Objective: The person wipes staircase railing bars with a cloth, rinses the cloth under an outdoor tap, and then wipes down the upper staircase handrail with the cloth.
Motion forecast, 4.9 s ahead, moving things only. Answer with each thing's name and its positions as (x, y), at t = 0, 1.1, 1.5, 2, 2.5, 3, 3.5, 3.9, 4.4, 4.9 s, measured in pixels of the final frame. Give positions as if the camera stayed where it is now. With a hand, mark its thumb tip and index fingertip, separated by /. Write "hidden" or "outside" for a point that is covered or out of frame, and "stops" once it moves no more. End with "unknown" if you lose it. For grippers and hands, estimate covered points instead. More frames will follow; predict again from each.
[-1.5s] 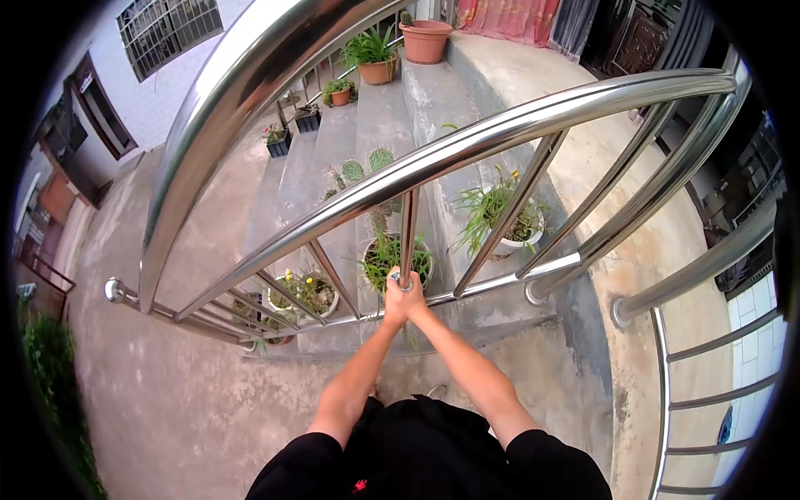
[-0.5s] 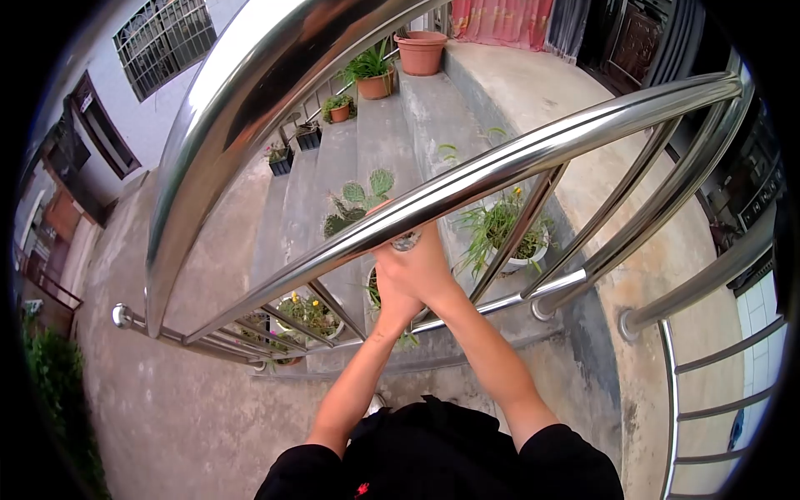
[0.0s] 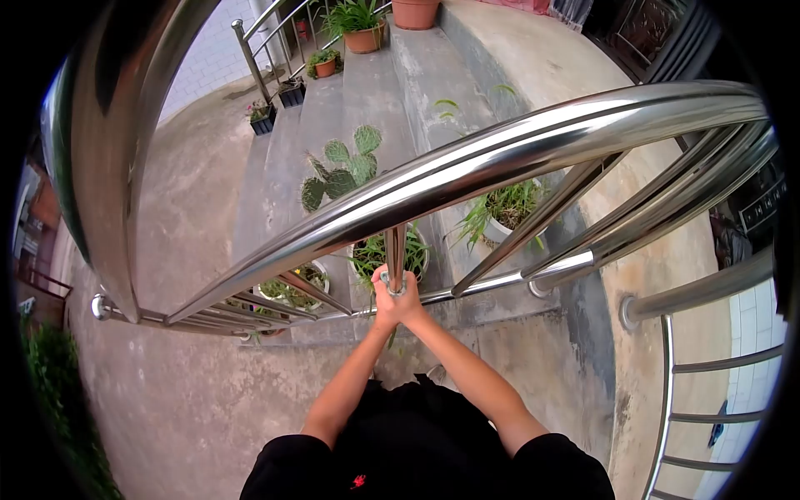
grey knitted cloth: (394, 284) (395, 201) (398, 215) (399, 209) (397, 279) (393, 283) (396, 310) (374, 371) (302, 335) (304, 307)
left hand: (399, 281)/(395, 273) (417, 219)/(408, 208) (409, 228)/(395, 216) (420, 231)/(406, 215) (414, 279)/(407, 265) (407, 285)/(401, 275) (388, 319)/(373, 301) (360, 384)/(345, 357) (265, 345)/(258, 317) (255, 320)/(255, 317)
right hand: (376, 278)/(374, 274) (349, 222)/(349, 205) (348, 251)/(344, 225) (361, 209)/(371, 191) (378, 274)/(380, 266) (380, 282)/(386, 272) (416, 317)/(420, 308) (388, 363)/(390, 353) (355, 337)/(339, 307) (349, 252)/(354, 228)

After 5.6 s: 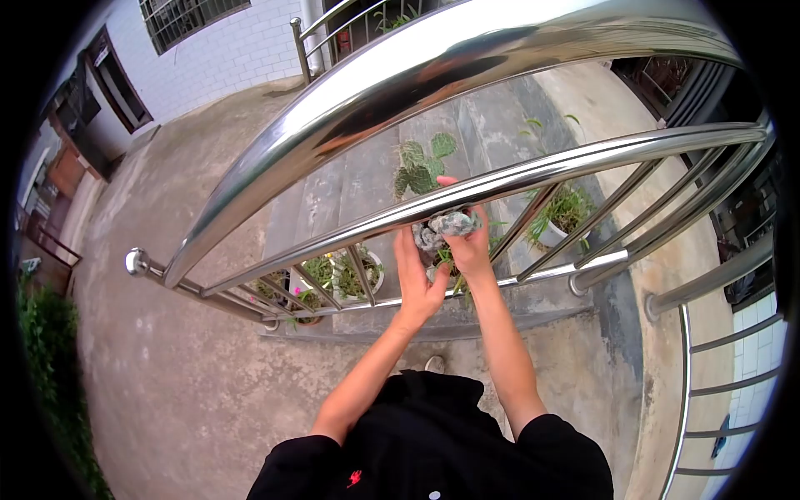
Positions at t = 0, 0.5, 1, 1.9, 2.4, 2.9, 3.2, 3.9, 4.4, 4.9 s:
grey knitted cloth: (445, 229) (433, 228) (435, 234) (435, 246) (427, 262) (416, 291) (410, 288) (443, 231) (425, 286) (416, 287)
left hand: (440, 255)/(413, 216) (445, 232)/(443, 213) (448, 240)/(431, 215) (448, 249)/(425, 220) (434, 261)/(426, 250) (431, 284)/(427, 277) (428, 272)/(423, 264) (442, 234)/(436, 215) (432, 277)/(428, 271) (425, 280)/(422, 272)
right hand: (441, 225)/(449, 179) (410, 233)/(399, 175) (403, 227)/(407, 207) (403, 221)/(404, 204) (407, 242)/(405, 238) (404, 278)/(403, 277) (405, 271)/(401, 268) (412, 218)/(408, 194) (407, 278)/(409, 271) (407, 275)/(407, 266)

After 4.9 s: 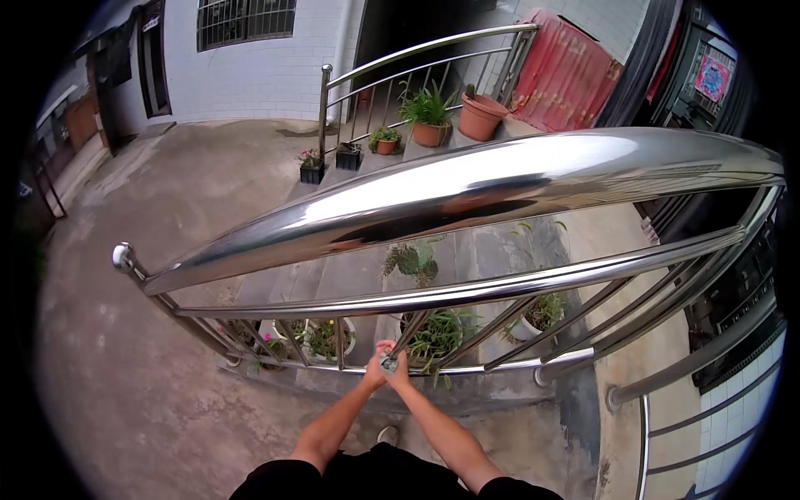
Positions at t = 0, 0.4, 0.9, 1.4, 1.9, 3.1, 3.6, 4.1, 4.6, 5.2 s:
grey knitted cloth: (389, 361) (411, 324) (400, 344) (387, 368) (366, 383) (334, 359) (344, 331) (352, 322) stops
left hand: (398, 356)/(396, 348) (413, 327)/(414, 317) (398, 340)/(397, 332) (392, 359)/(386, 350) (347, 381)/(343, 375) (347, 384)/(350, 375) (331, 348)/(310, 313) (354, 332)/(351, 307) (360, 320)/(356, 293) (357, 318)/(356, 302)
right hand: (382, 349)/(384, 340) (400, 309)/(411, 295) (391, 327)/(398, 318) (378, 355)/(382, 349) (382, 390)/(386, 385) (361, 346)/(348, 332) (356, 341)/(351, 325) (337, 324)/(356, 301) (326, 314)/(332, 289) (326, 309)/(322, 293)

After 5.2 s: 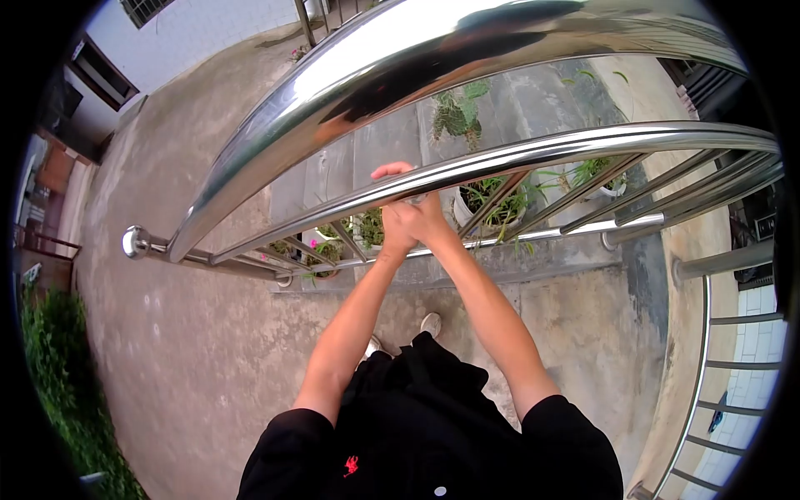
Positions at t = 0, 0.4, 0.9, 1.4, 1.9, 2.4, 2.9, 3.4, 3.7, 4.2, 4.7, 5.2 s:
grey knitted cloth: (416, 200) (419, 206) (418, 226) (410, 235) (408, 237) (409, 196) (420, 196) (413, 236) (409, 243) (403, 266) (399, 292) (354, 287)
left hand: (424, 195)/(418, 176) (423, 205)/(418, 189) (418, 222)/(419, 211) (414, 229)/(419, 228) (414, 230)/(406, 223) (417, 199)/(413, 186) (422, 193)/(413, 181) (408, 231)/(408, 224) (411, 240)/(414, 237) (396, 264)/(387, 253) (349, 296)/(347, 283) (365, 313)/(367, 289)
right hand: (387, 194)/(378, 175) (386, 196)/(383, 177) (392, 217)/(395, 216) (394, 228)/(392, 229) (394, 235)/(390, 233) (388, 203)/(390, 192) (388, 190)/(391, 180) (392, 229)/(393, 225) (393, 238)/(394, 235) (406, 259)/(410, 262) (403, 288)/(405, 277) (363, 281)/(351, 266)

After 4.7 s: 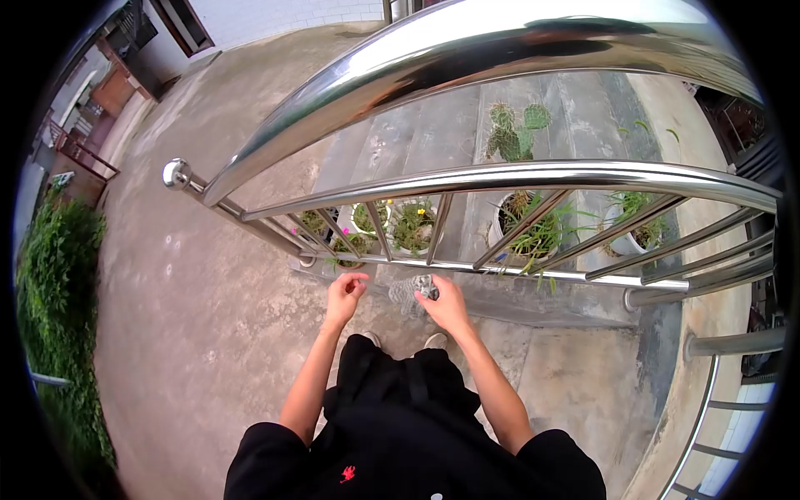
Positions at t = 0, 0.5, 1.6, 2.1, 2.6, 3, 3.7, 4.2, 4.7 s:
grey knitted cloth: (414, 292) (372, 271) (379, 224) (379, 210) (379, 199) hidden hidden hidden (382, 222)
left hand: (365, 286)/(366, 273) (375, 305)/(384, 283) (367, 232)/(356, 190) (385, 215)/(372, 170) (389, 216)/(389, 181) unknown
right hand: (418, 289)/(423, 280) (382, 268)/(375, 251) (396, 222)/(399, 210) (401, 186)/(399, 178) (360, 210)/(376, 173) (358, 199)/(355, 182) (353, 196)/(356, 185) (363, 199)/(353, 184) (366, 208)/(369, 205)

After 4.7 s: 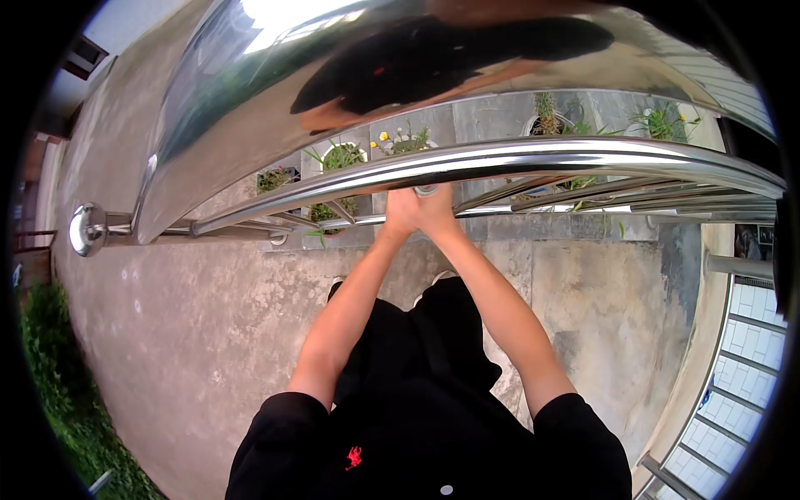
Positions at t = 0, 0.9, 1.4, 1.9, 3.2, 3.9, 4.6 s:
grey knitted cloth: (426, 190) (402, 200) (427, 187) (412, 197) hidden hidden (408, 212)
right hand: (396, 175)/(398, 168) (392, 192)/(396, 182) (408, 168)/(415, 139) (393, 188)/(398, 178) (396, 178)/(397, 169) (414, 222)/(418, 214) (404, 214)/(413, 207)

